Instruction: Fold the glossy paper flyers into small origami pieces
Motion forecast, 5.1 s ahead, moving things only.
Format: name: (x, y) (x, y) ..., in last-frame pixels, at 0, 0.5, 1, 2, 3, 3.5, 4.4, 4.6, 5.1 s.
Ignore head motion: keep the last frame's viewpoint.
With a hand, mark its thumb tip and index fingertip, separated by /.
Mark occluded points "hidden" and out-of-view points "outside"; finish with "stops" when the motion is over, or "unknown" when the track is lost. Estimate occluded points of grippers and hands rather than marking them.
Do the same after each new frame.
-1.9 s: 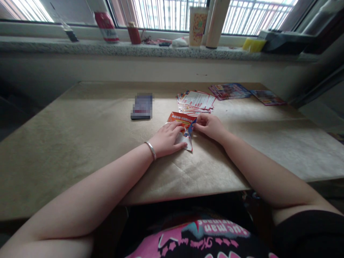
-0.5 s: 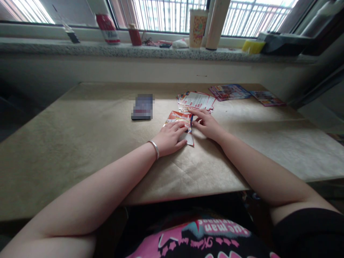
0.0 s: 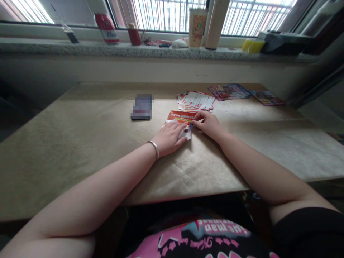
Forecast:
left hand: (187, 137)/(186, 126) (186, 140)/(187, 123) (189, 148)/(187, 118) (187, 147)/(186, 113) (182, 128)/(180, 128) (183, 126)/(180, 126) (179, 123)/(179, 123) stops
right hand: (192, 122)/(196, 122) (191, 118)/(198, 121) (190, 125)/(196, 125) (190, 129)/(191, 127) (186, 130)/(185, 131) (186, 128)/(183, 126) (189, 123)/(189, 122) stops

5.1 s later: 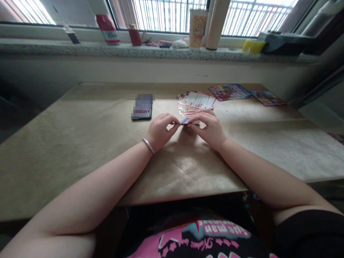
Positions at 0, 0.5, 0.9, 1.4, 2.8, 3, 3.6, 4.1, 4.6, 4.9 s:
left hand: (179, 124)/(178, 125) (181, 126)/(180, 127) (182, 126)/(180, 128) (180, 126)/(180, 128) (181, 127)/(177, 131) (180, 127)/(176, 131) (180, 127)/(176, 131) (180, 127)/(176, 131) (177, 129)/(178, 129) (175, 131)/(181, 130)
right hand: (188, 124)/(189, 125) (188, 125)/(188, 128) (187, 126)/(187, 128) (186, 127)/(185, 129) (189, 127)/(188, 128) (189, 126)/(188, 128) (191, 126)/(190, 128) (191, 126)/(190, 127) (196, 122)/(192, 119) (197, 120)/(198, 110)

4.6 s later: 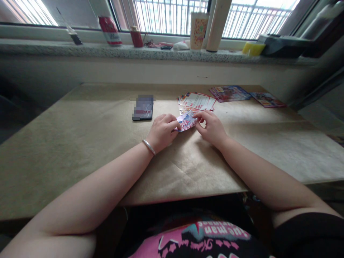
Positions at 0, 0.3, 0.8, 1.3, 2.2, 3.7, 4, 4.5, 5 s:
partly folded glossy flyer: (185, 122) (186, 121) (186, 121) (183, 114) (181, 118) (182, 118) (181, 118) (182, 122) (181, 122)
left hand: (177, 130)/(179, 130) (176, 132)/(181, 131) (176, 134)/(184, 129) (178, 128)/(181, 114) (182, 136)/(185, 134) (185, 142)/(185, 131) (186, 144)/(186, 130) (187, 145)/(186, 137) (187, 146)/(190, 139)
right hand: (197, 123)/(193, 120) (197, 121)/(199, 111) (197, 117)/(201, 118) (196, 124)/(200, 123) (195, 127)/(193, 126) (192, 123)/(193, 121) (192, 121)/(195, 120) (195, 121)/(197, 122) (194, 119)/(195, 118)

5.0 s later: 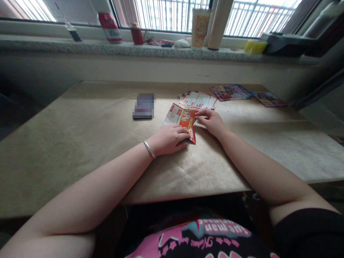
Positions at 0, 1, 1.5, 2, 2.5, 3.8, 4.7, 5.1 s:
partly folded glossy flyer: (182, 120) (184, 120) (185, 128) (185, 128) (183, 127) (182, 125) (180, 117) (183, 114)
left hand: (188, 144)/(191, 138) (186, 143)/(193, 139) (181, 139)/(191, 124) (180, 135)/(190, 117) (183, 130)/(188, 119) (183, 123)/(180, 125) stops
right hand: (195, 118)/(196, 117) (194, 115)/(203, 118) (192, 126)/(199, 123) (192, 129)/(193, 127) (192, 130)/(190, 129) (186, 128)/(186, 125) (189, 122)/(190, 123) (189, 123)/(189, 123)

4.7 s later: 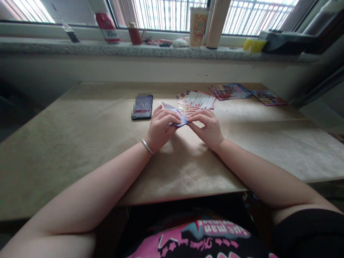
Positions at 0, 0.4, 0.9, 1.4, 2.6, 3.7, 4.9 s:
partly folded glossy flyer: (177, 117) (180, 114) (183, 116) (183, 117) (184, 123) (183, 119) (184, 119)

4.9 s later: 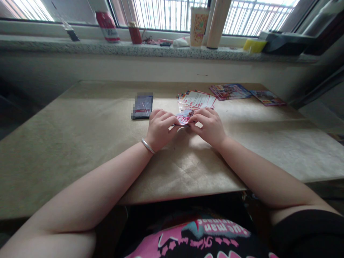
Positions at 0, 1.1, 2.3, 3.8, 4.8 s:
left hand: (182, 124)/(178, 127) (183, 125)/(178, 127) (179, 125)/(181, 125) (181, 122)/(179, 123) (178, 120)/(175, 119)

